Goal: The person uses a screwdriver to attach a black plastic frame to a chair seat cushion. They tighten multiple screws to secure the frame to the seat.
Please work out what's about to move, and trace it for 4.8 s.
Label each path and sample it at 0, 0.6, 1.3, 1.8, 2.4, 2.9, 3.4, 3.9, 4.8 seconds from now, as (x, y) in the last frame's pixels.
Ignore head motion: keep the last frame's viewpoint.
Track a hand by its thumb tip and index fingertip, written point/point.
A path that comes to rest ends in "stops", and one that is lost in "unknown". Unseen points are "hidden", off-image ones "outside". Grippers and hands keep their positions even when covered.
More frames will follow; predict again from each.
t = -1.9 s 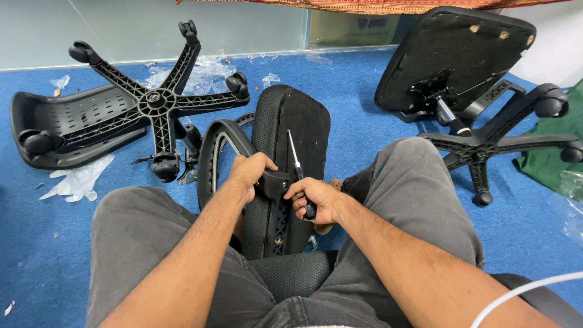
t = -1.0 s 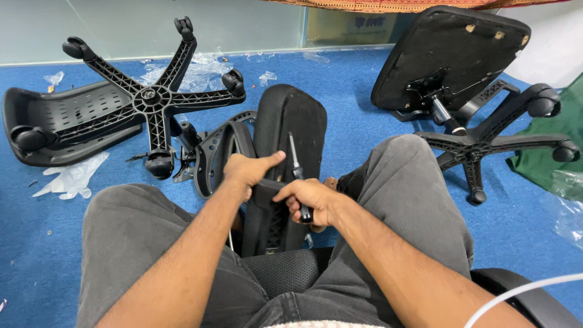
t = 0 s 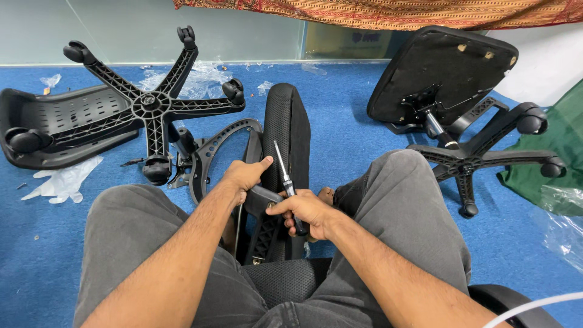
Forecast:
black-handled screwdriver: (289, 186) (284, 181) (331, 147) (352, 147) (339, 150) (318, 153) (303, 167) (300, 172) (302, 183)
black plastic armrest frame: (254, 195) (255, 196) (285, 209) (272, 212) (266, 214) (244, 216) (242, 217) (240, 214) (251, 170)
black seat cushion: (286, 164) (286, 163) (319, 152) (328, 159) (328, 162) stops
left hand: (269, 158)/(258, 176) (271, 158)/(261, 175) (305, 200)/(297, 206) (284, 197)/(282, 201) (274, 200)/(276, 201) (249, 197)/(247, 199) (247, 195)/(249, 199) (243, 175)/(246, 191) (263, 170)/(264, 171)
right hand: (267, 210)/(274, 207) (273, 209)/(281, 212) (317, 164)/(320, 160) (339, 167)/(342, 160) (334, 174)/(354, 160) (311, 168)/(321, 162) (301, 178)/(306, 185) (299, 184)/(304, 188) (292, 185)/(300, 195)

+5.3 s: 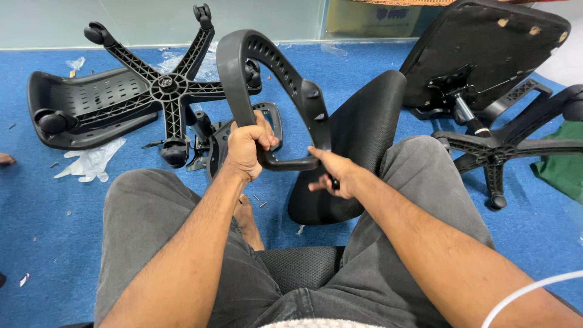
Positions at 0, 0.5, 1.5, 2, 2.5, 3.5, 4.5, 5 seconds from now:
black-handled screwdriver: (333, 180) (344, 130) (322, 122) (313, 127) (282, 156) (249, 142) (243, 155) (251, 141)
black plastic armrest frame: (271, 100) (268, 110) (259, 162) (254, 173) (244, 162) (243, 170) (243, 175) (249, 174)
left hand: (264, 141)/(258, 136) (181, 102)/(275, 112) (232, 168)/(221, 146) (199, 125)/(221, 130) (200, 112)/(215, 130) (187, 121)/(214, 133) (195, 127)/(217, 138) (208, 129)/(223, 142)
right hand: (312, 149)/(316, 167) (324, 141)/(334, 144) (321, 155)/(324, 140) (303, 148)/(312, 153) (283, 165)/(292, 150) (243, 136)/(254, 131) (238, 162)/(247, 146) (251, 139)/(263, 138)

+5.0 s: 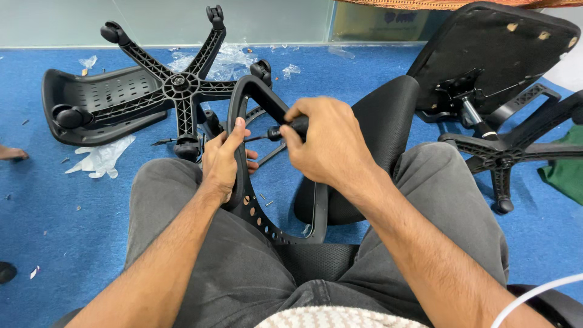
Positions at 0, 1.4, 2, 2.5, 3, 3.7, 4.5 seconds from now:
black-handled screwdriver: (284, 132) (324, 116) (313, 98) (307, 91) (320, 85) (308, 105) (305, 95)
black plastic armrest frame: (273, 166) (280, 163) (279, 163) (281, 162) (290, 167) (287, 174) (287, 175)
left hand: (239, 121)/(249, 135) (239, 119)/(251, 133) (246, 122)/(257, 135) (250, 122)/(258, 135) (262, 128)/(267, 143) (258, 127)/(265, 146) (265, 132)/(267, 149)
right hand: (285, 129)/(295, 129) (323, 112)/(329, 102) (318, 97)/(326, 88) (322, 71)/(329, 89) (339, 55)/(354, 74) (318, 91)/(325, 97) (314, 99)/(313, 88)

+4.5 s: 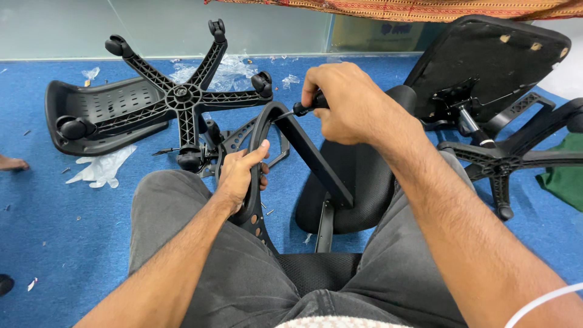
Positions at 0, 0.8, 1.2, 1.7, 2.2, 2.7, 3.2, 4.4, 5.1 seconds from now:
black-handled screwdriver: (305, 108) (302, 110) (299, 117) (307, 109) (311, 108) (309, 119) (309, 121) (333, 144) (337, 159)
black plastic armrest frame: (287, 186) (282, 189) (281, 190) (281, 189) (280, 190) (281, 190) (280, 190) (276, 179) (261, 157)
left hand: (265, 143)/(267, 160) (263, 161)/(264, 165) (263, 164)/(265, 170) (265, 164)/(266, 170) (265, 163)/(266, 170) (266, 164)/(267, 170) (266, 160)/(267, 168) (242, 146)/(248, 149) (187, 130)/(212, 129)
right hand: (314, 112)/(313, 101) (306, 102)/(316, 98) (308, 105)/(318, 105) (306, 109)/(320, 82) (312, 105)/(329, 74) (313, 86)/(338, 84) (322, 105)/(342, 93) (343, 137)/(348, 133) (344, 140)/(348, 157)

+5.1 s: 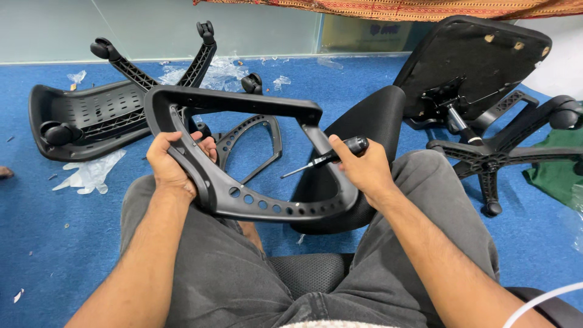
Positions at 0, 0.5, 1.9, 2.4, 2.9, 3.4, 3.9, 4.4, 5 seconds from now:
black-handled screwdriver: (326, 159) (317, 166) (271, 155) (277, 160) (285, 163) (288, 167) (287, 165) (279, 158) (280, 160)
black plastic armrest frame: (251, 159) (265, 162) (266, 161) (270, 161) stops
left hand: (175, 134)/(200, 133) (199, 135)/(220, 136) (204, 133)/(223, 135) (208, 134)/(224, 136) stops
right hand: (332, 139)/(336, 156) (320, 149)/(328, 153) (255, 131)/(293, 144) (267, 143)/(300, 137) (277, 140)/(305, 137) (285, 146)/(312, 152) (289, 161)/(293, 149) (268, 139)/(291, 130) (271, 136)/(298, 137)

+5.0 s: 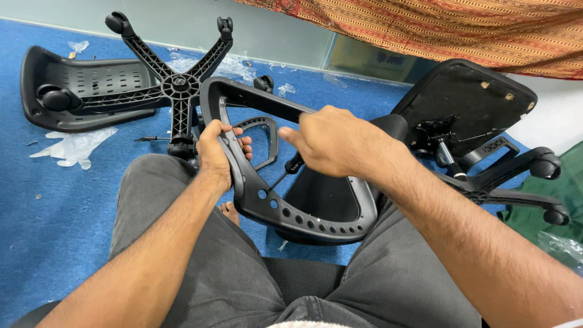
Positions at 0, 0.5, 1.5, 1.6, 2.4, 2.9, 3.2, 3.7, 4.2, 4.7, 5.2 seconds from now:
black-handled screwdriver: (295, 163) (296, 162) (296, 160) (298, 163) (366, 185) (365, 194) (363, 195) (356, 196) (352, 201) (349, 203) (351, 207)
black plastic armrest frame: (280, 162) (279, 162) (279, 162) (278, 163) (282, 164) (284, 165) (284, 166) (285, 165) (286, 167) stops
right hand: (291, 138)/(316, 144) (293, 136)/(309, 133) (292, 152)/(297, 122) (298, 137)/(316, 124) (373, 172)/(380, 168) (369, 181)/(375, 177) (366, 183)/(373, 181) (357, 168)/(388, 186) (355, 190)/(362, 182) (351, 180)/(366, 190) (352, 205)/(347, 177)

